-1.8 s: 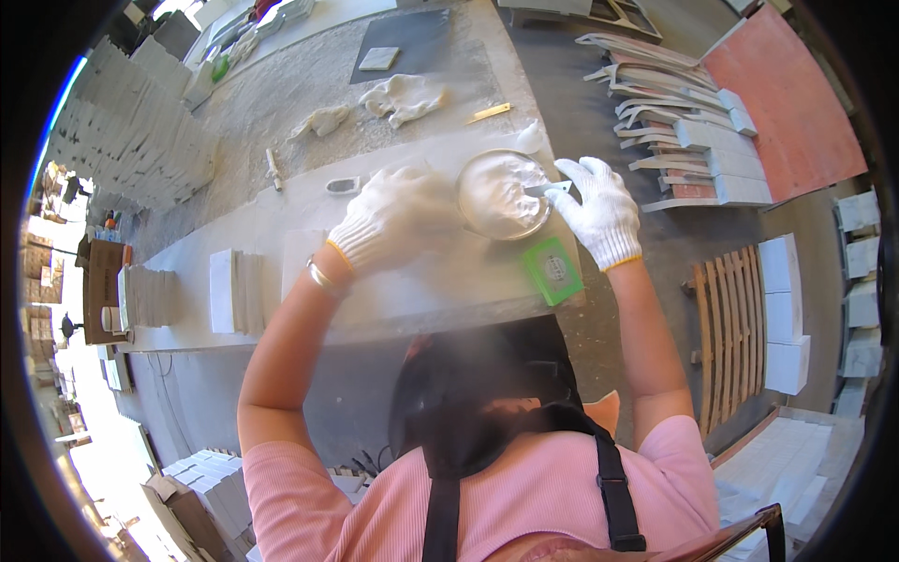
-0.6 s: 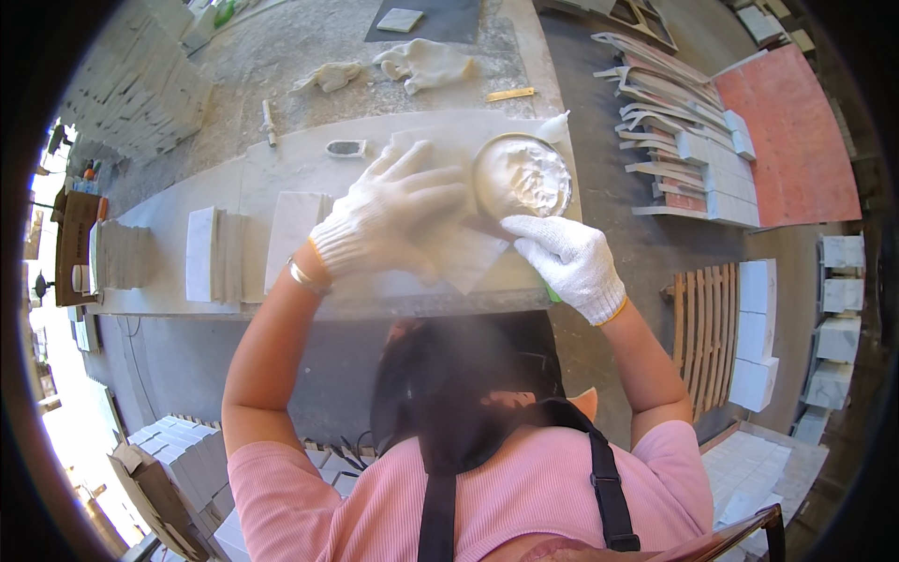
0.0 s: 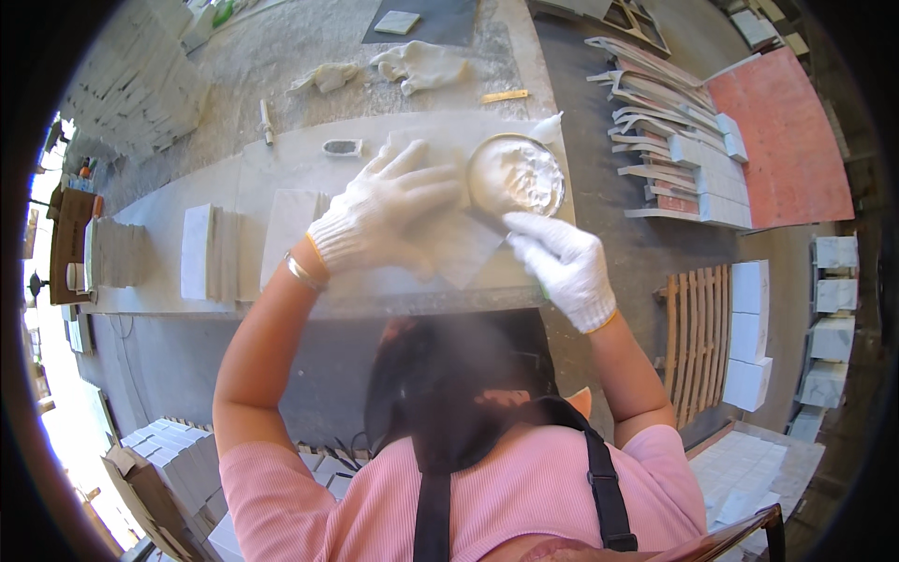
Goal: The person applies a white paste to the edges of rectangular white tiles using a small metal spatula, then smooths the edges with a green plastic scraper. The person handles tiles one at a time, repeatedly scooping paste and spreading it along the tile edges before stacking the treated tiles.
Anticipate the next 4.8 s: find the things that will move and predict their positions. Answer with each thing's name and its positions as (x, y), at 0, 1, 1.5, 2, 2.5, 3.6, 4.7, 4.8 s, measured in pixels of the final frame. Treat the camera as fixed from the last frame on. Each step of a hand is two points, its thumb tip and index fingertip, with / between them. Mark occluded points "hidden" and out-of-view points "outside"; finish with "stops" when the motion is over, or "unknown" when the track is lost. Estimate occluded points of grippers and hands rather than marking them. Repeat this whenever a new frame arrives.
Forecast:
rectangular white marble tile: (438, 230) (435, 230) (436, 227) (432, 222) (432, 222) (441, 236) (450, 252) (449, 251)
small metal spatula: (490, 223) (477, 225) (515, 283) (498, 284) (554, 269) (547, 201) stops
green plastic scraper block: (565, 272) (565, 272) (565, 272) (565, 272) (565, 272) (555, 270) (503, 213) (503, 215)
left hand: (415, 277)/(454, 187) (418, 274)/(458, 186) (436, 306)/(458, 202) (507, 336)/(501, 303) (471, 333)/(456, 317) (442, 283)/(451, 206) (455, 275)/(454, 226) (456, 271)/(453, 228)
right hand: (514, 243)/(507, 216) (508, 238)/(499, 219) (526, 315)/(532, 273) (511, 331)/(527, 278) (562, 302)/(562, 273) (537, 285)/(561, 247) (519, 238)/(535, 193) (520, 238)/(536, 194)

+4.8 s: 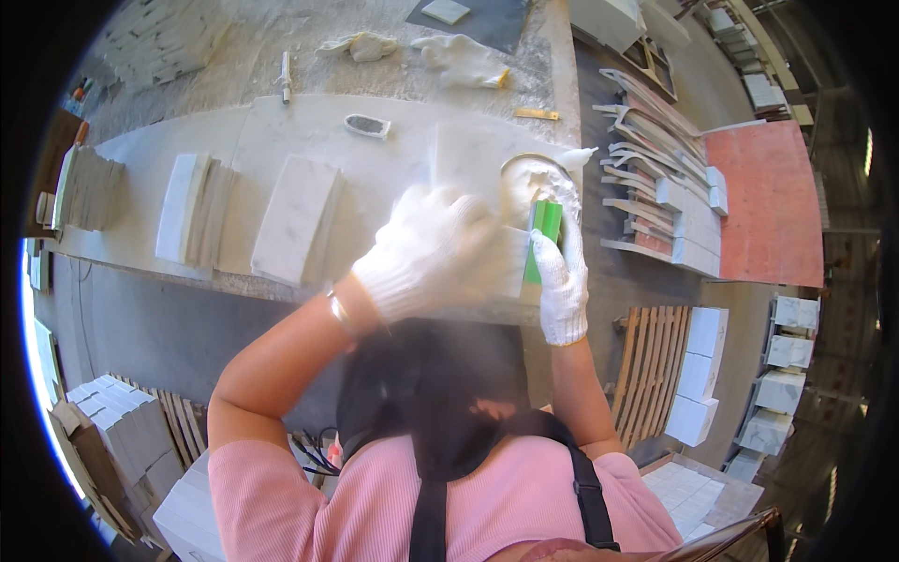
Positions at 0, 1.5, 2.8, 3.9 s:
green plastic scraper block: (542, 239) (537, 287) (534, 238) (531, 243)
left hand: (474, 282)/(480, 238) (466, 294)/(481, 234) (462, 294)/(486, 226) (456, 296)/(481, 225)
right hand: (542, 261)/(560, 221) (529, 265)/(552, 223) (523, 254)/(558, 207) (517, 258)/(558, 209)

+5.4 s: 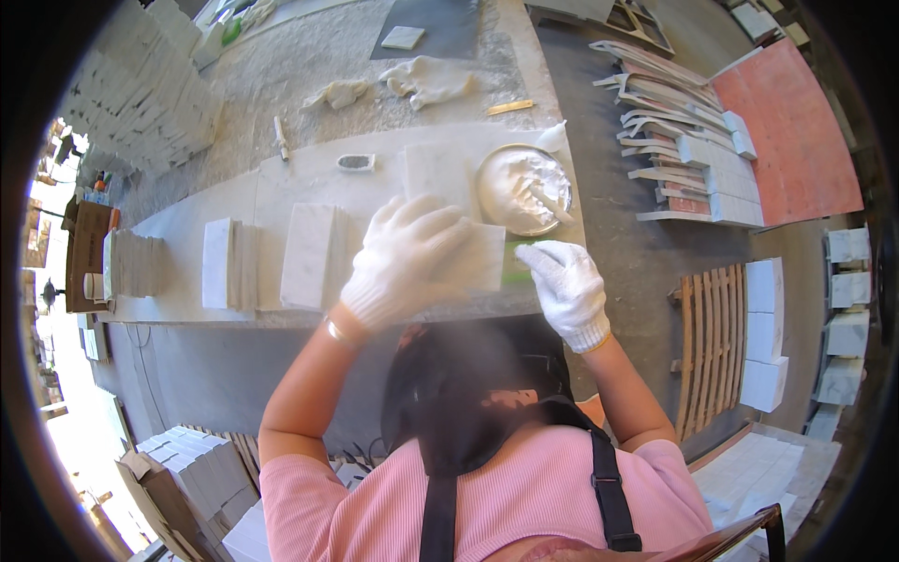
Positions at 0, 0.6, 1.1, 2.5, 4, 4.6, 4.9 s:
rectangular white marble tile: (457, 256) (456, 258) (456, 252) (409, 292) (417, 289) stops
small metal spatula: (551, 205) (551, 205) (551, 205) (432, 274) (416, 277) (416, 290) (422, 273)
left hand: (456, 301)/(466, 225) (456, 298)/(466, 224) (452, 285)/(468, 220) (417, 311)/(417, 277) (427, 300)/(417, 272) (423, 297)/(418, 277) (418, 303)/(415, 277)
right hand: (536, 269)/(522, 247) (519, 295)/(495, 279) (528, 303)/(519, 289) (462, 269)/(443, 254) (448, 289)/(432, 270) (456, 282)/(425, 273) (447, 295)/(434, 269)

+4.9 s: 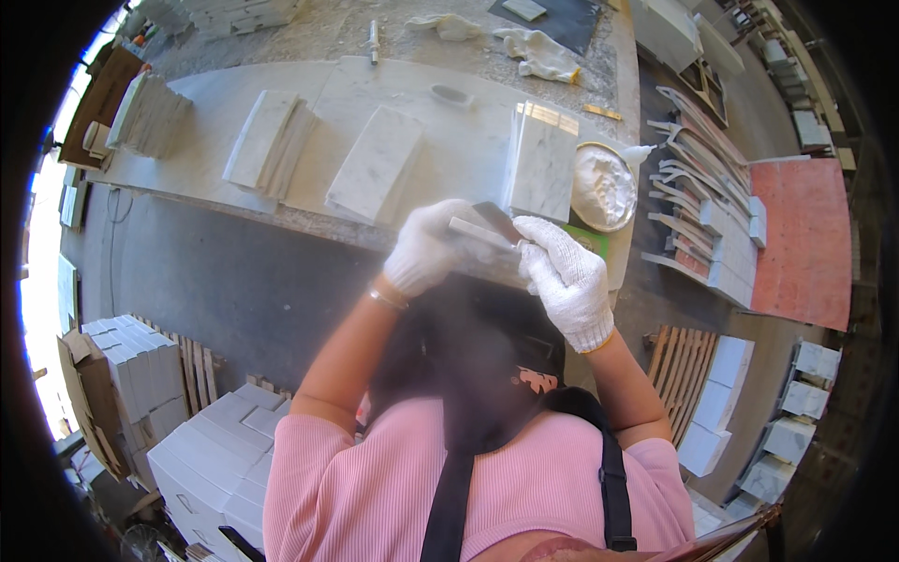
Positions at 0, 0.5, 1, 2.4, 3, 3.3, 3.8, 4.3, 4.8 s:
rectangular white marble tile: (480, 240) (483, 246) (473, 238) (543, 195) (541, 195) (539, 194) (537, 190) stops
small metal spatula: (500, 223) (534, 227) (460, 238) (576, 226) (575, 215) (580, 208) (575, 215) (568, 214) (597, 208)
left hand: (477, 252)/(481, 226) (485, 254)/(487, 237) (482, 249)/(483, 226) (522, 234)/(555, 169) (523, 230)/(557, 169) (523, 225)/(557, 167) (525, 222)/(558, 165) (533, 219)/(558, 160) (533, 218)/(561, 161)
right hand: (522, 253)/(517, 223) (553, 262)/(552, 228) (498, 268)/(502, 229) (593, 242)/(593, 211) (586, 239)/(590, 207) (590, 236)/(593, 203) (583, 236)/(586, 203) (580, 229)/(579, 198) (599, 235)/(601, 204)

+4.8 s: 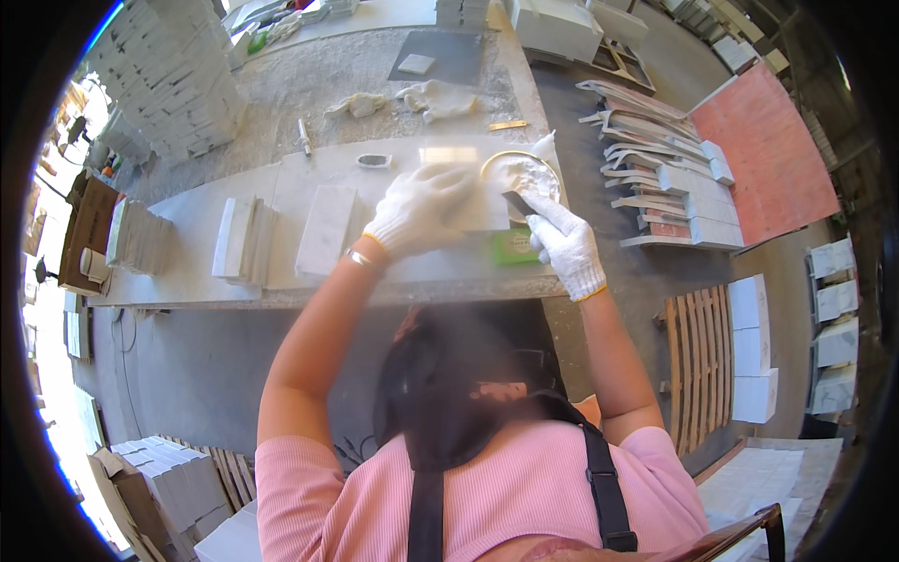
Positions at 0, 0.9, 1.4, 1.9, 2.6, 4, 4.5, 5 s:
rectangular white marble tile: (461, 205) (463, 208) (400, 243) (475, 198) (472, 203) (458, 256) (451, 226) (462, 228)
small metal spatula: (520, 205) (492, 237) (526, 252) (556, 198) (504, 205) (542, 201) (552, 202) (552, 202)
green plastic scraper block: (515, 247) (515, 247) (515, 247) (515, 247) (515, 247) (515, 247) (514, 251) (531, 262)
left hand: (465, 234)/(471, 178) (460, 237)/(470, 185) (398, 255)/(411, 235) (448, 206)/(455, 189) (450, 203)/(455, 184) (448, 239)/(440, 245) (450, 212)/(446, 198) (463, 265)/(477, 189)
right hand: (528, 226)/(520, 200) (510, 248)/(497, 223) (543, 267)/(534, 255) (571, 209)/(563, 188) (529, 205)/(510, 192) (557, 206)/(547, 195) (517, 279)/(513, 238) (525, 285)/(538, 241)

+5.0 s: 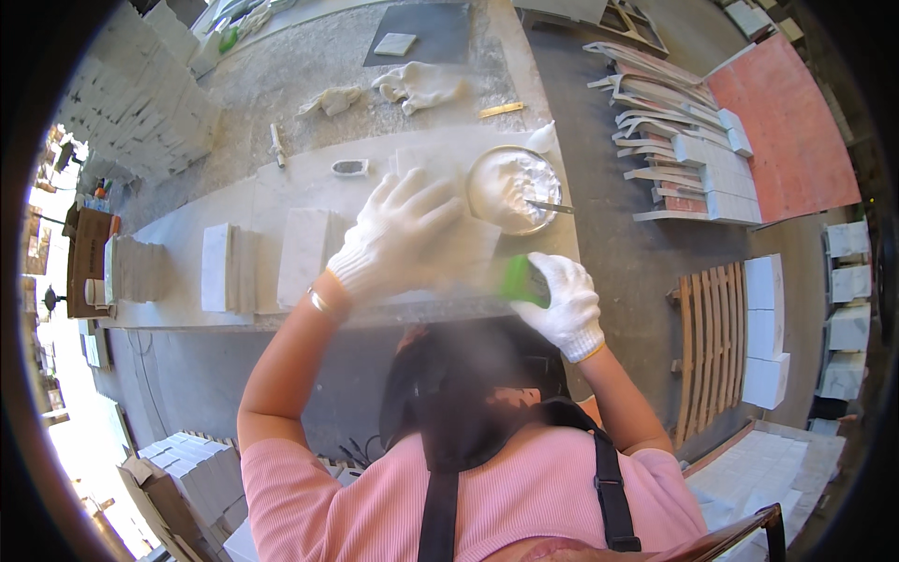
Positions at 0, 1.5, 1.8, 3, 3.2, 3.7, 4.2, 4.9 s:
green plastic scraper block: (524, 281) (504, 233) (491, 261) (524, 239) (515, 247) (506, 252) (502, 261) (514, 261)
left hand: (447, 291)/(459, 203) (441, 290)/(461, 209) (442, 287)/(460, 209) (418, 240)/(413, 178) (445, 227)/(429, 178) (457, 218)/(449, 172) stops
right hand: (520, 299)/(534, 252) (482, 278)/(511, 215) (480, 293)/(494, 232) (537, 237)/(520, 209) (524, 248)/(511, 213) (501, 260)/(505, 207) (496, 270)/(505, 210) (512, 275)/(517, 227)

